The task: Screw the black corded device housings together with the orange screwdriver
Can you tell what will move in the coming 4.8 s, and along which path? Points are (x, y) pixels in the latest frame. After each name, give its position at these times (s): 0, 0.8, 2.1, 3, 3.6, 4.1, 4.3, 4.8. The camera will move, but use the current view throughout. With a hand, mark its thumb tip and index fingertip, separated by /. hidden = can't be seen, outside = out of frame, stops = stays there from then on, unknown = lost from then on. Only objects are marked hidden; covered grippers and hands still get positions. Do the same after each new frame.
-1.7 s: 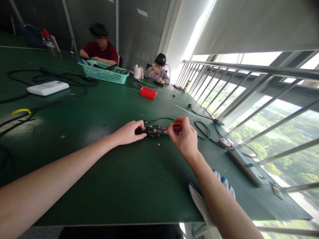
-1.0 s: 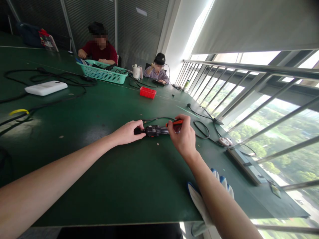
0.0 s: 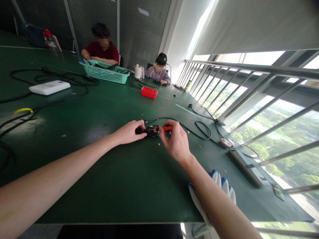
orange screwdriver: (167, 129) (165, 130) (175, 125) (175, 129) (194, 129) (196, 130) (196, 130) (204, 117)
black corded device: (155, 131) (154, 132) (157, 132) (160, 132) (192, 130) (193, 129) (193, 129) (196, 132)
left hand: (146, 135)/(143, 132) (146, 135)/(144, 132) (145, 135)/(143, 131) (146, 133)/(145, 132) (147, 136)/(150, 132) stops
right hand: (160, 130)/(163, 125) (161, 131)/(162, 124) (170, 126)/(173, 121) (171, 128)/(168, 123) (187, 132)/(191, 130) (189, 132)/(194, 131) (189, 133)/(193, 131) (201, 119)/(201, 115)

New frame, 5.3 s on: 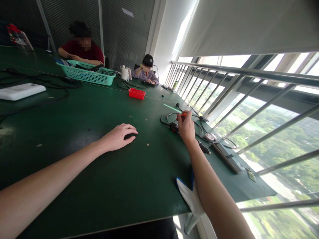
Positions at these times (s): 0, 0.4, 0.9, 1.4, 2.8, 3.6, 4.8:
orange screwdriver: (184, 115) (184, 116) (183, 122) (182, 127) (183, 130) (187, 112) hidden
right hand: (179, 116)/(181, 113) (182, 117)/(184, 109) (178, 126)/(184, 121) (175, 131)/(181, 130) (178, 131)/(182, 128) (183, 114)/(185, 111) (177, 131)/(182, 127)

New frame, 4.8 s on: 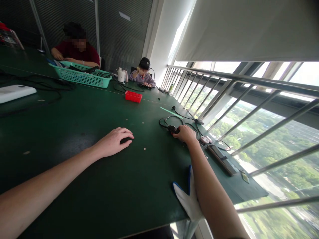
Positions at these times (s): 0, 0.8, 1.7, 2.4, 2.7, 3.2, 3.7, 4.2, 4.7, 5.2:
orange screwdriver: hidden (146, 139) (180, 134) (173, 128) (167, 134) (190, 127) (181, 132) (165, 131) (148, 137) (141, 146)
black corded device: (175, 131) (183, 140) (178, 135) (198, 151) (198, 151) (198, 151) (178, 135) (161, 130) (141, 135) (142, 136)
black housing shell: hidden (140, 144) (162, 138) (162, 138) (160, 136) (186, 127) (177, 132) hidden hidden hidden
left hand: (132, 142)/(134, 140) (134, 150)/(135, 132) (138, 153)/(146, 149) (134, 149)/(135, 135) (136, 150)/(134, 132) (134, 143)/(137, 139) (133, 143)/(137, 138) (138, 146)/(144, 142) (133, 137)/(135, 129) (130, 141)/(135, 129)
right hand: (174, 134)/(179, 130) (139, 140)/(141, 140) (178, 128)/(181, 131) (169, 127)/(173, 130) (158, 141)/(164, 135) (183, 132)/(187, 128) (179, 136)/(180, 133) (165, 133)/(163, 128) (145, 138)/(141, 132) (135, 148)/(136, 147)

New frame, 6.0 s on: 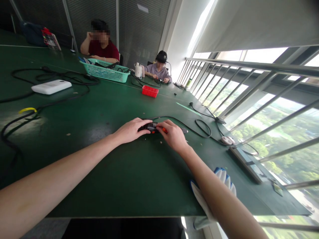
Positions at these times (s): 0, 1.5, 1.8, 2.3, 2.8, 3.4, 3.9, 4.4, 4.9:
orange screwdriver: (164, 130) (166, 128) (167, 128) (166, 129) (181, 127) (171, 129) (175, 131) (159, 141) (168, 129)
black corded device: (155, 127) (156, 130) (156, 130) (158, 130) (161, 128) (163, 127) (161, 126) (162, 129) (157, 132)
right hand: (159, 128)/(157, 127) (162, 127)/(160, 126) (162, 127)/(160, 125) (163, 128)/(161, 127) (174, 129)/(177, 128) (162, 131)/(170, 125) (167, 136)/(172, 135) (152, 145)/(151, 142) (163, 126)/(162, 126)

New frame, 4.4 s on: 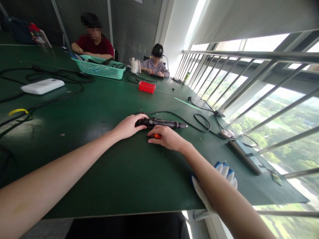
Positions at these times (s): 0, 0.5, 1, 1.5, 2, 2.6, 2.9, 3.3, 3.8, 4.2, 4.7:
orange screwdriver: (157, 136) (166, 123) (172, 125) (174, 143) (161, 128) (171, 115) (173, 119) (168, 121) (167, 120) (165, 124) (164, 122)
black corded device: (159, 123) (154, 127) (157, 126) (161, 124) (153, 126) (158, 125) (156, 125) (154, 127) stops
left hand: (147, 127)/(148, 119) (150, 132)/(151, 123) (150, 131)/(150, 122) (150, 130)/(151, 121) (153, 129)/(153, 125) (146, 124)/(147, 123) (146, 126)/(146, 125) (147, 127)/(145, 125) (146, 128)/(145, 125) stops
right hand: (150, 140)/(149, 137) (161, 121)/(159, 121) (163, 134)/(164, 129) (171, 154)/(171, 151) (155, 129)/(153, 127) (169, 120)/(166, 114) (162, 124)/(170, 116) (159, 125)/(166, 117) (158, 124)/(164, 117) stops

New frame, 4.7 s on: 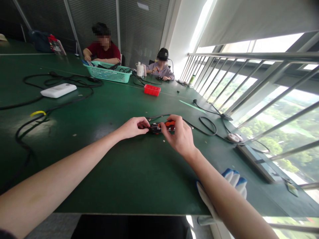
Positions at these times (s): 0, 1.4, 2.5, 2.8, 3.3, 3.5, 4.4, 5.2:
orange screwdriver: (169, 124) (182, 118) (169, 125) (169, 125) (164, 126) (167, 123) (177, 121) (178, 118)
right hand: (164, 126)/(168, 120) (175, 119)/(180, 113) (162, 126)/(168, 121) (162, 126)/(167, 121) (162, 129)/(161, 123) (162, 127)/(164, 119) (171, 122)/(173, 115) (172, 120)/(177, 114)

